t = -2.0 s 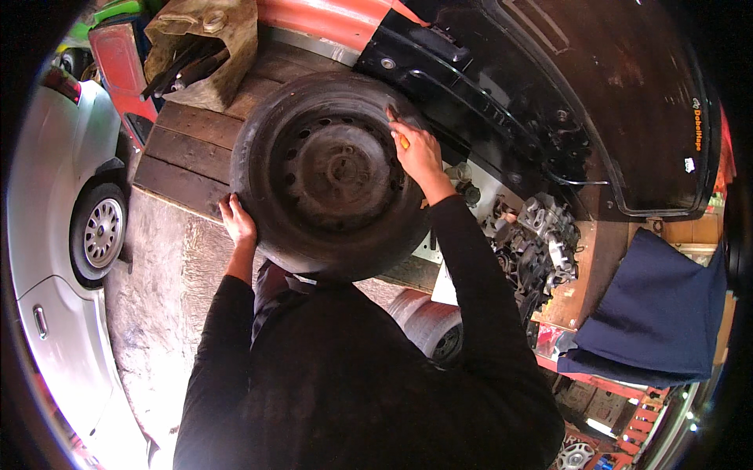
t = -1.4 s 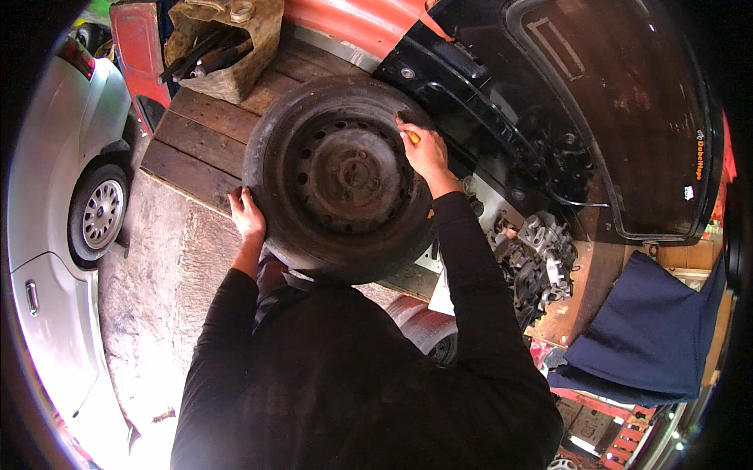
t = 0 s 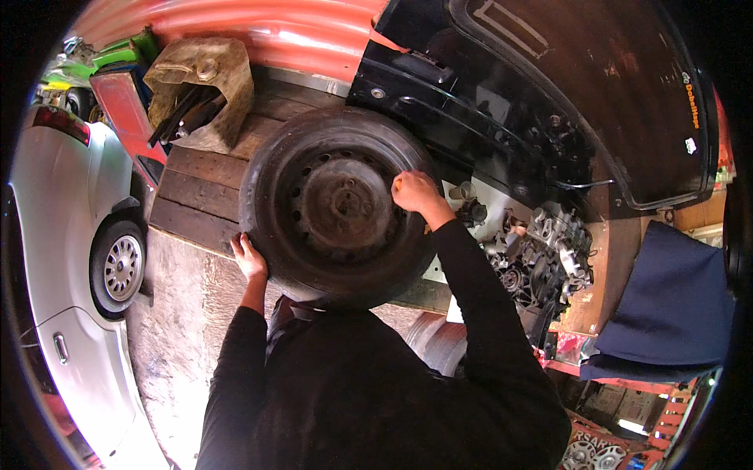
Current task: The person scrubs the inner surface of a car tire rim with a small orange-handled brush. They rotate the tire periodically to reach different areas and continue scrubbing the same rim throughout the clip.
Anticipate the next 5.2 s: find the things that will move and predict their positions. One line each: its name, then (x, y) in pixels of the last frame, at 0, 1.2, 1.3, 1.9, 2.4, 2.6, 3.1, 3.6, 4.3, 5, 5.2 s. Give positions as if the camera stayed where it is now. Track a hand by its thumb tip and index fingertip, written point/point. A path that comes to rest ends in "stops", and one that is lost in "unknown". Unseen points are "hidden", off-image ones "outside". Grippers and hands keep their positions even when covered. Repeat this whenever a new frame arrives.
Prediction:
small orange-handled brush: (400, 182) (407, 210) (399, 215) (404, 191) (398, 168) (388, 151) (350, 144) (345, 161) (352, 185) (332, 208) (333, 199)
right hand: (394, 188)/(398, 185) (402, 213)/(401, 211) (392, 216)/(391, 211) (402, 197)/(399, 191) (392, 172)/(391, 171) (381, 153)/(382, 153) (343, 147)/(341, 144) (344, 170)/(339, 165) (343, 186)/(341, 184) (326, 207)/(326, 207) (328, 199)/(328, 198)

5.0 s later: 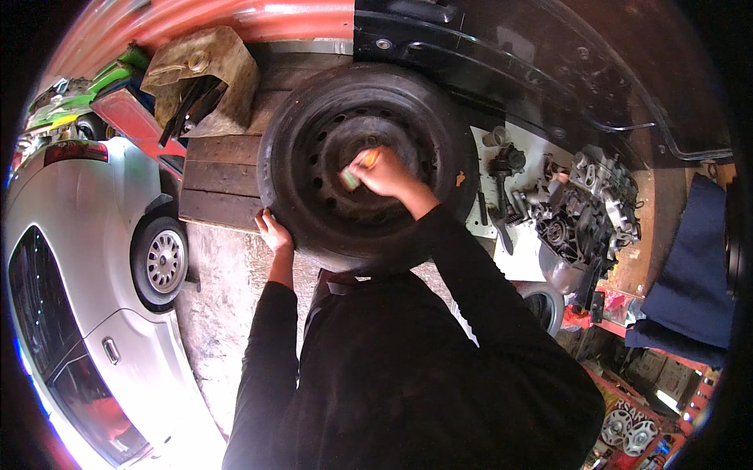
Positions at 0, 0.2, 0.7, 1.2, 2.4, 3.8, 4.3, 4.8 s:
small orange-handled brush: (359, 168) (359, 159) (361, 149) (374, 141) (381, 174) (339, 198) (344, 161) (338, 158)
right hand: (352, 168)/(353, 168) (353, 159)/(354, 158) (355, 152)/(352, 148) (370, 144)/(365, 140) (392, 182)/(385, 180) (340, 205)/(348, 206) (342, 157)/(342, 156) (343, 152)/(341, 151)

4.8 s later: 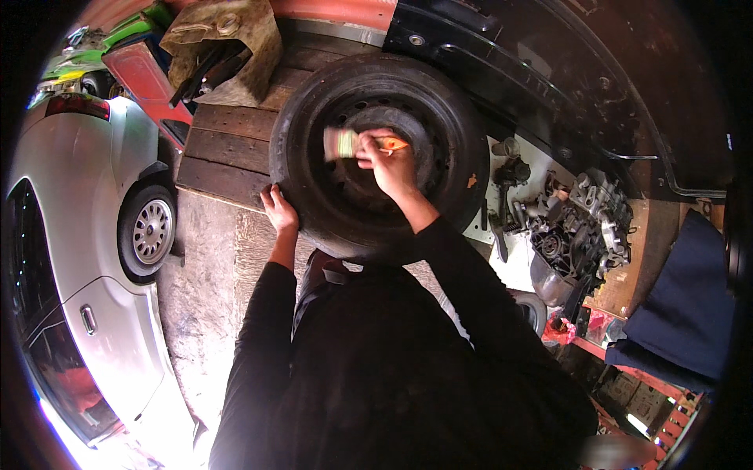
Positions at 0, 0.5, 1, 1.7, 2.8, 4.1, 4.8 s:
small orange-handled brush: (358, 143) (346, 129) (342, 121) (334, 120) (440, 170) (385, 150) (429, 150)
right hand: (365, 138)/(361, 137) (348, 124)/(347, 124) (337, 116)/(341, 117) (330, 108)/(327, 116) (438, 178)/(433, 178) (377, 146)/(378, 144) (426, 151)/(421, 148)

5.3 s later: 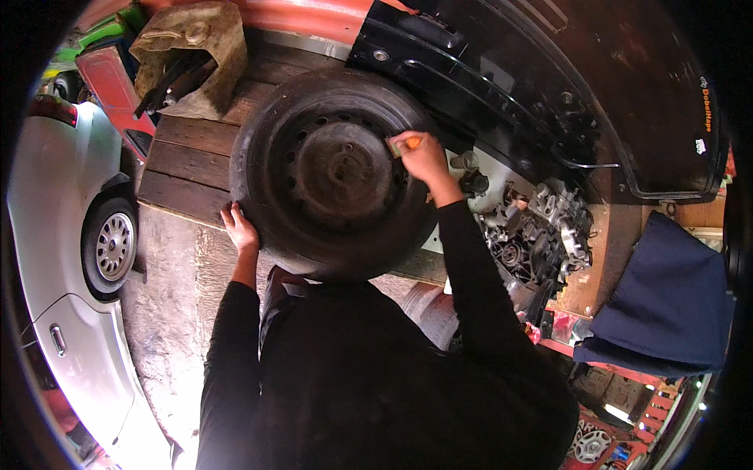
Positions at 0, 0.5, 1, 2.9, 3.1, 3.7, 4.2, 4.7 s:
small orange-handled brush: (404, 143) (413, 162) (409, 194) (426, 169) (416, 183) (387, 134) (237, 148) (306, 99)
left hand: (236, 205)/(233, 201) (240, 204)/(240, 199) (240, 204)/(239, 200) (241, 208)/(241, 202) (242, 200)/(241, 197) (246, 200)/(244, 199) (252, 200)/(247, 199) (253, 203)/(247, 201)
right hand: (398, 142)/(395, 141) (407, 165)/(415, 163) (407, 185)/(412, 192) (421, 163)/(419, 164) (408, 183)/(407, 183) (382, 128)/(380, 121) (240, 145)/(237, 142) (309, 89)/(307, 86)

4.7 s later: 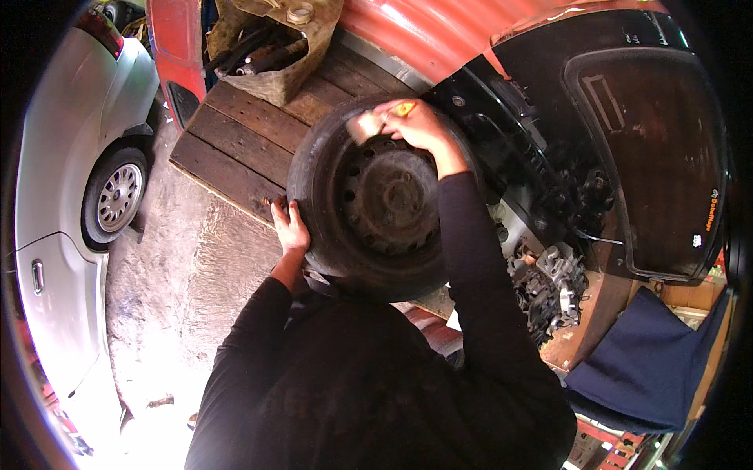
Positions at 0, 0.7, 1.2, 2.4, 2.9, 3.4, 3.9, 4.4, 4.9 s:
small orange-handled brush: (380, 119) (391, 124) (353, 176) (320, 169) (314, 181) (347, 186) (363, 236) (343, 268) (353, 269)
left hand: (291, 202)/(283, 198) (284, 201)/(283, 196) (285, 229)/(285, 218) (307, 246)/(292, 221) (305, 245)/(299, 223) (296, 239)/(283, 221) (285, 236)/(284, 218) (281, 204)/(279, 193) (283, 206)/(277, 190)
right hand: (387, 111)/(384, 106) (380, 136)/(378, 129) (351, 179)/(349, 177) (327, 160)/(324, 157) (316, 182)/(313, 179) (335, 191)/(334, 187) (354, 243)/(353, 239) (346, 268)/(343, 263) (349, 292)/(342, 284)

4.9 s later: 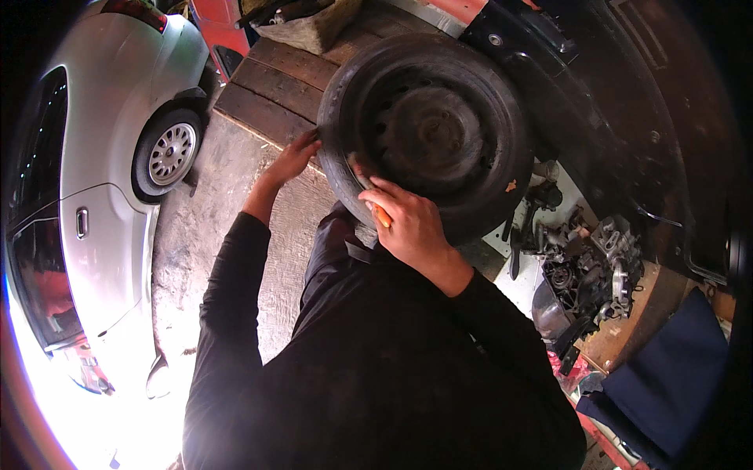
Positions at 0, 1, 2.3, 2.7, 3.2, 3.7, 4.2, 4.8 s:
small orange-handled brush: (371, 192) (397, 207) (383, 226) (410, 190) (393, 142) (393, 159) (511, 208) (529, 218)
left hand: (318, 142)/(316, 130) (313, 141)/(304, 130) (317, 126)/(313, 125) (318, 129)/(315, 127) (319, 130)/(315, 127) (313, 132)/(307, 127) (310, 129)/(307, 125) (299, 126)/(296, 124)
right hand: (364, 216)/(357, 207) (396, 208)/(395, 203) (394, 224)/(394, 217) (416, 185)/(417, 182) (404, 138)/(404, 139) (400, 154)/(404, 156) (502, 204)/(507, 207) (528, 213)/(528, 214)

